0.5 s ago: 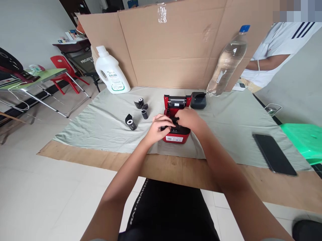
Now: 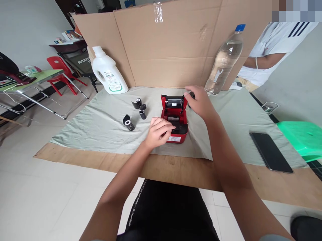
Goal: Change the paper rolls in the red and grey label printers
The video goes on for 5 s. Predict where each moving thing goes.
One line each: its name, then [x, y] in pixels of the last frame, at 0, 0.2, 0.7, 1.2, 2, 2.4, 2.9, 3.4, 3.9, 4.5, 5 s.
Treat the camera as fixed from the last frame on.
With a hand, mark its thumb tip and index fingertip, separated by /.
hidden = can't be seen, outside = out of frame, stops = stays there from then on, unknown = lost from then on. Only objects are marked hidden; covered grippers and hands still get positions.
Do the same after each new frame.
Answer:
red label printer: [175, 122] [175, 123] [174, 124] [174, 123] [171, 95] stops
dark grey label printer: [192, 97] [192, 97] [192, 97] [192, 97] [191, 95] [193, 100] [176, 128] [179, 130] [182, 129] [179, 131] [179, 132]
left hand: [170, 128]/[174, 129] [168, 128]/[173, 129] [162, 118]/[160, 109] [162, 122]/[167, 115] [167, 99]/[161, 92] [183, 136]/[186, 127] [172, 125]/[174, 120] [169, 135]/[172, 125] [171, 134]/[174, 125] [169, 137]/[172, 128] [169, 137]/[172, 128]
right hand: [186, 94]/[182, 93] [184, 98]/[181, 102] [180, 123]/[181, 107] [175, 136]/[184, 112] [186, 95]/[194, 86] [189, 106]/[201, 100] [171, 139]/[186, 123] [173, 142]/[189, 124] [174, 142]/[191, 125] [173, 143]/[186, 128] [173, 144]/[187, 127]

